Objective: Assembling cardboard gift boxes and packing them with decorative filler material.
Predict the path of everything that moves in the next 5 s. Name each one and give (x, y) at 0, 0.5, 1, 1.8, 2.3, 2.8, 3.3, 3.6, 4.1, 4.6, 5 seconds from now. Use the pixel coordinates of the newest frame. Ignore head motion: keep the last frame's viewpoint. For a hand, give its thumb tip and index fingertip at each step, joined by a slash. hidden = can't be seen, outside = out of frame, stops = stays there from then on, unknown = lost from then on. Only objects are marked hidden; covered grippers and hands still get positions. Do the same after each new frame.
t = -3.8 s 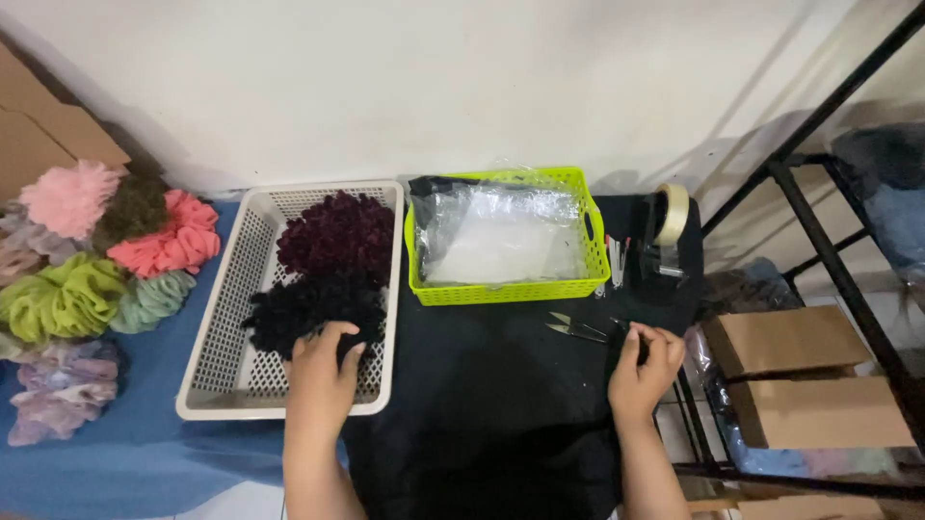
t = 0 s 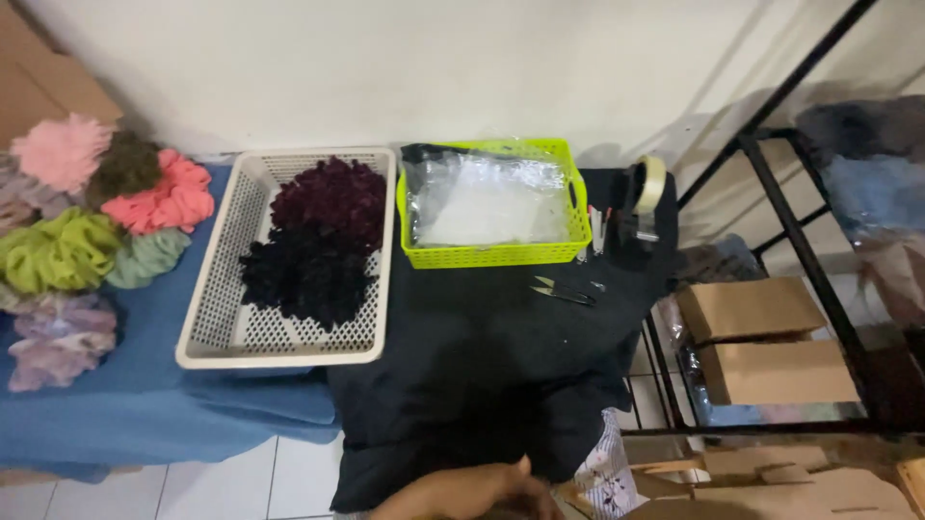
brown cardboard gift box: hidden (695, 433) (571, 357) (484, 310) (603, 288) (653, 291) (534, 311) (524, 345) (521, 269) (463, 285) (490, 339)
left hand: (530, 453)/(549, 519) (524, 440)/(564, 460) (434, 417)/(457, 372) (443, 374)/(434, 340) (571, 438)/(596, 385) (450, 358)/(420, 304) (427, 399)/(426, 351) (385, 402)/(397, 355) (448, 375)/(418, 331) (438, 375)/(419, 352) (379, 380)/(380, 337)

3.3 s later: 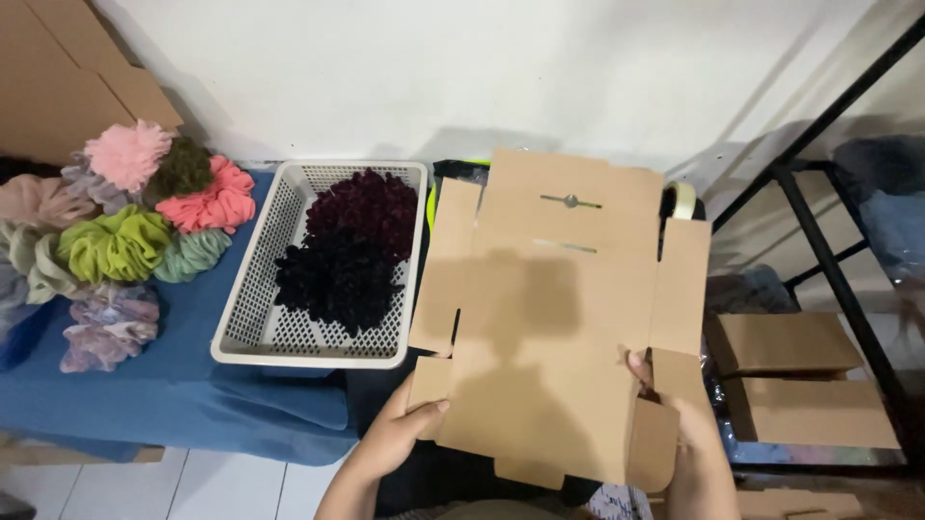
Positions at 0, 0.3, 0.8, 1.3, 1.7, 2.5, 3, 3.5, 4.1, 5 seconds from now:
brown cardboard gift box: (556, 325) (546, 358) (545, 283) (486, 295) (511, 351) (530, 335) (532, 324) (530, 322) (518, 314) (525, 309)
left hand: (447, 404)/(448, 358) (405, 403)/(419, 359) (467, 383)/(441, 338) (458, 382)/(440, 358) (401, 382)/(404, 340) (445, 409)/(445, 346) (442, 393)/(478, 352) (470, 396)/(462, 349) (416, 396)/(453, 346) (450, 404)/(464, 359)
right hand: (633, 356)/(642, 363) (790, 380)/(688, 314) (649, 362)/(644, 347) (555, 427)/(562, 416) (616, 387)/(666, 348) (639, 399)/(638, 385) (594, 408)/(578, 386) (588, 436)/(602, 370) (611, 396)/(603, 374) (598, 396)/(586, 350)

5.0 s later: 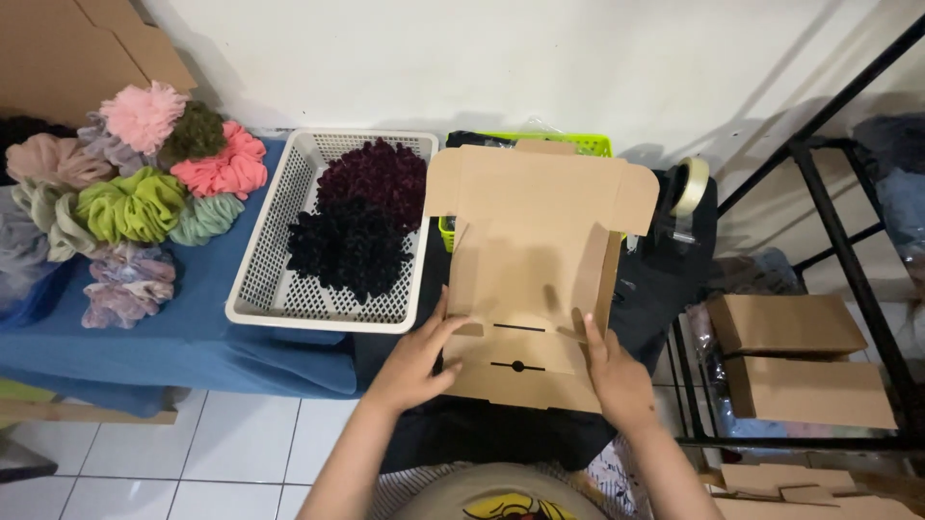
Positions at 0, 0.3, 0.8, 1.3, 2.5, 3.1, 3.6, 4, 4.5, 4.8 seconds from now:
brown cardboard gift box: (532, 277) (530, 256) (533, 248) (540, 235) (534, 244) (525, 290) (536, 277) (538, 289) (537, 294) (540, 297)
left hand: (456, 365)/(471, 321) (427, 372)/(469, 321) (463, 322)/(463, 297) (466, 312)/(424, 283) (484, 347)/(469, 331) (485, 381)/(465, 375) (495, 358)/(470, 352) (486, 374)/(466, 285) (489, 379)/(468, 283) (490, 384)/(473, 286)
right hand: (600, 365)/(590, 320) (584, 362)/(576, 347) (588, 330)/(592, 357) (586, 319)/(608, 297) (566, 329)/(545, 326) (542, 383)/(544, 371) (596, 332)/(617, 313) (607, 302)/(613, 286) (616, 308)/(611, 286) (613, 298)/(622, 303)

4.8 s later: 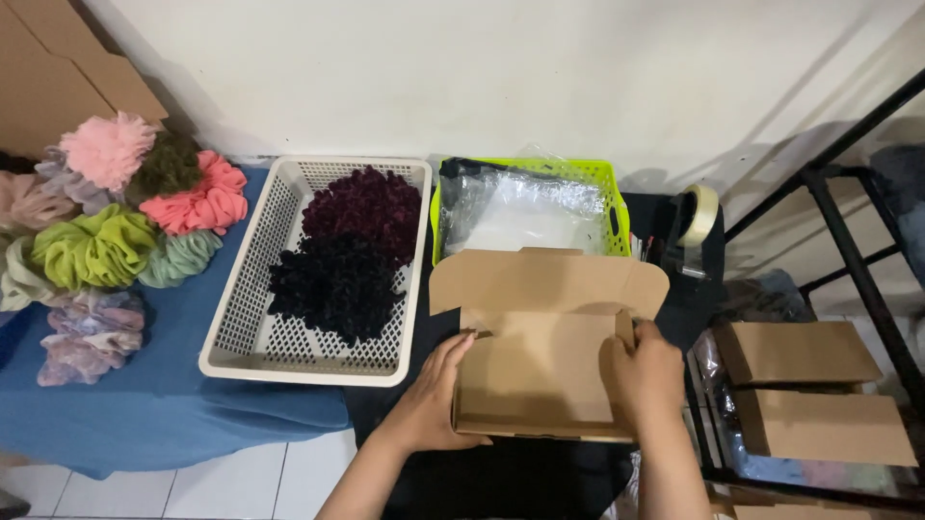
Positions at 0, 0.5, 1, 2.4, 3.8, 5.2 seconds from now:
brown cardboard gift box: (545, 347) (547, 359) (527, 331) (547, 309) (547, 309) (541, 317)
black ruffled fabric scrunchie: (334, 289) (334, 289) (334, 289) (531, 400) (538, 353) (532, 358)
left hand: (492, 443)/(472, 334) (489, 442)/(477, 346) (489, 395)/(455, 311) (484, 399)/(488, 362) (508, 369)/(524, 318) (459, 291)/(445, 263)
right hand: (622, 340)/(631, 344) (616, 353)/(595, 346) (565, 319)/(562, 299) (575, 456)/(593, 339) (561, 365)/(546, 320) (631, 297)/(631, 287)

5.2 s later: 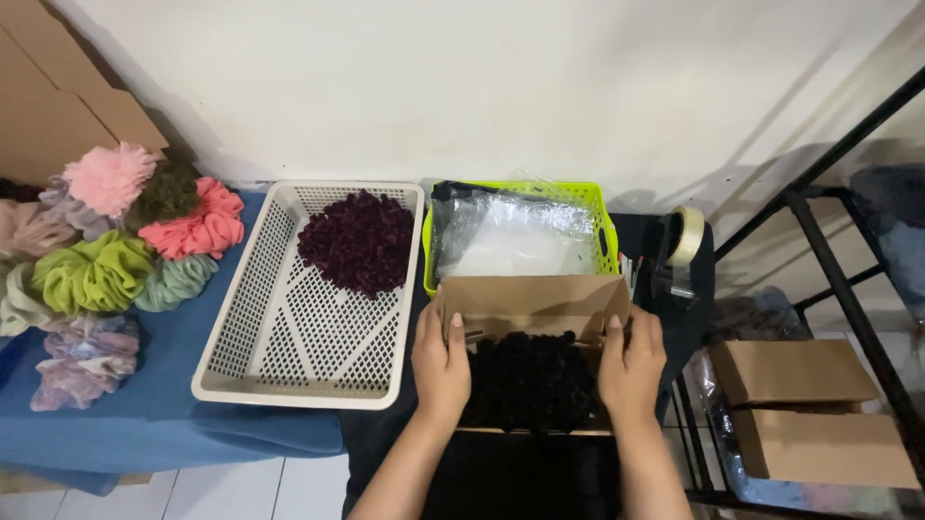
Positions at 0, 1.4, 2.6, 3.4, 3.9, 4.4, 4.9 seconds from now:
brown cardboard gift box: (532, 339) (527, 347) (527, 367) stops
left hand: (452, 313)/(438, 286) (435, 338)/(442, 305) (449, 396)/(464, 364) (474, 390)/(482, 361) (478, 395)/(484, 377) (507, 396)/(475, 378) (505, 421)/(508, 374)
right hand: (623, 318)/(622, 307) (625, 335)/(614, 305) (625, 393)/(600, 361) (563, 466)/(558, 445) (502, 424)/(530, 374) (548, 439)/(548, 424) (552, 419)/(550, 377)

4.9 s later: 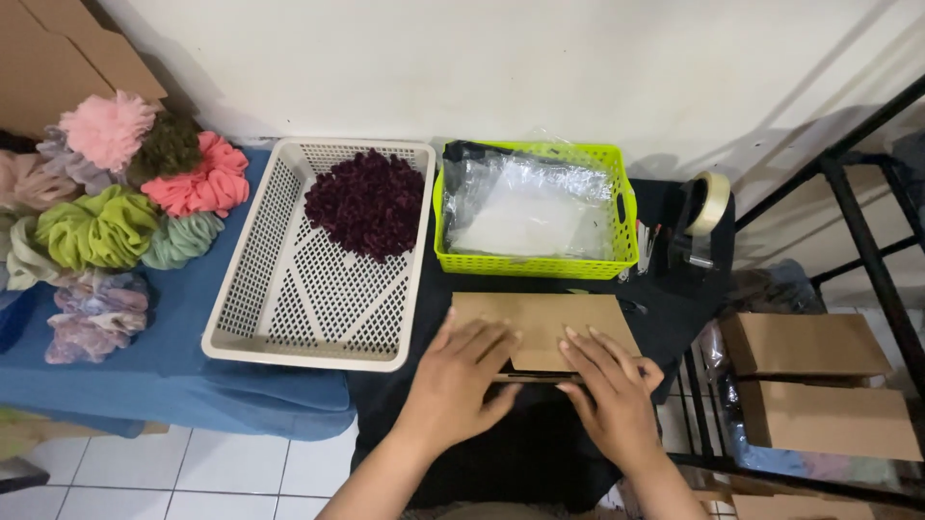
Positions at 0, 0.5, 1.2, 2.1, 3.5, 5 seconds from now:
brown cardboard gift box: (541, 335) (540, 335) (542, 336) (540, 335) (535, 337) (742, 372)
left hand: (515, 384)/(520, 338) (524, 370)/(522, 352) (522, 374)/(526, 356) (516, 373)/(527, 356) (475, 335)/(439, 296) (519, 397)/(510, 322)
right hand: (561, 384)/(561, 342) (562, 373)/(556, 359) (558, 378)/(557, 362) (557, 376)/(555, 359) (613, 327)/(627, 299) (820, 428)/(805, 412)

